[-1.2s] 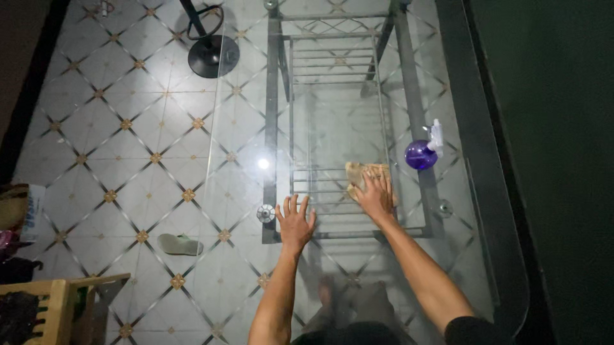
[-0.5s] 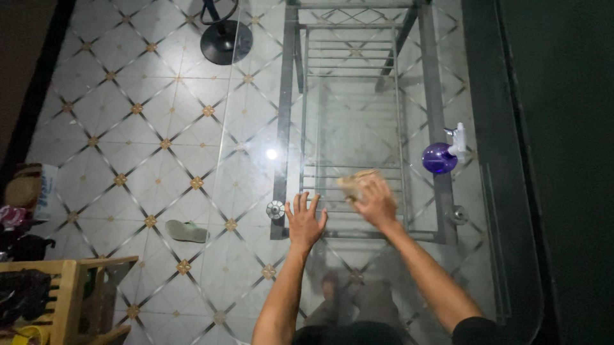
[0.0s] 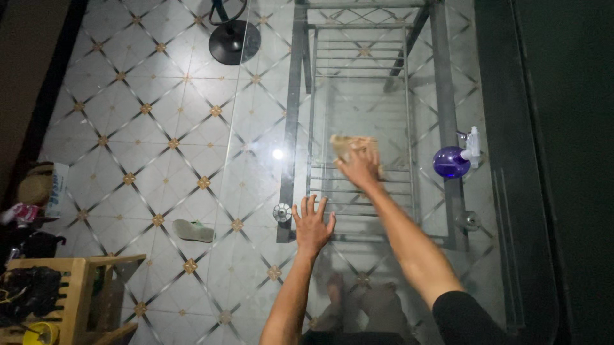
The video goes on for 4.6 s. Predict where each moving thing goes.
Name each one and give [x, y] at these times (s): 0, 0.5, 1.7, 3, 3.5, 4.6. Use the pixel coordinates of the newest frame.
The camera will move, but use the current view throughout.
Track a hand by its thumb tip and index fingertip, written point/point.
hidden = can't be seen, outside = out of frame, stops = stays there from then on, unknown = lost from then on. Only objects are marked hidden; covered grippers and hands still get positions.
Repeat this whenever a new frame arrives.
tan cleaning cloth: [357, 154] [368, 197] [387, 186] [361, 216] [388, 184] [381, 166]
left hand: [333, 214]/[324, 198] [333, 214]/[324, 198] [330, 229]/[326, 216] [328, 232]/[324, 219] [329, 234]/[324, 221] [319, 210]/[308, 193]
right hand: [336, 161]/[350, 143] [360, 215]/[364, 194] [365, 195]/[379, 178] [351, 238]/[351, 217] [365, 191]/[381, 172] [361, 173]/[375, 155]

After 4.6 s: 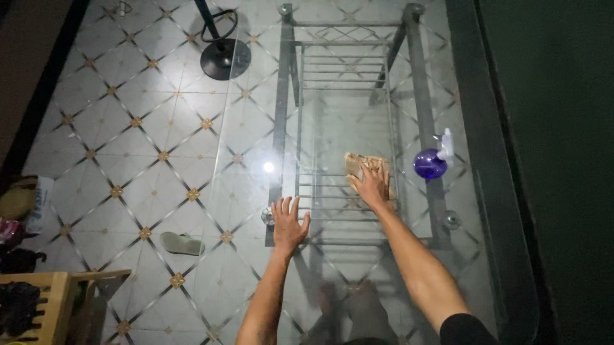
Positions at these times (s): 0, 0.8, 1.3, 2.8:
tan cleaning cloth: [367, 171] [327, 154] [352, 151] [341, 203]
left hand: [307, 213]/[297, 197] [309, 211]/[296, 194] [307, 207]/[296, 191] [305, 244]/[303, 230]
right hand: [349, 177]/[361, 160] [313, 170]/[316, 150] [332, 158]/[344, 143] [330, 220]/[334, 199]

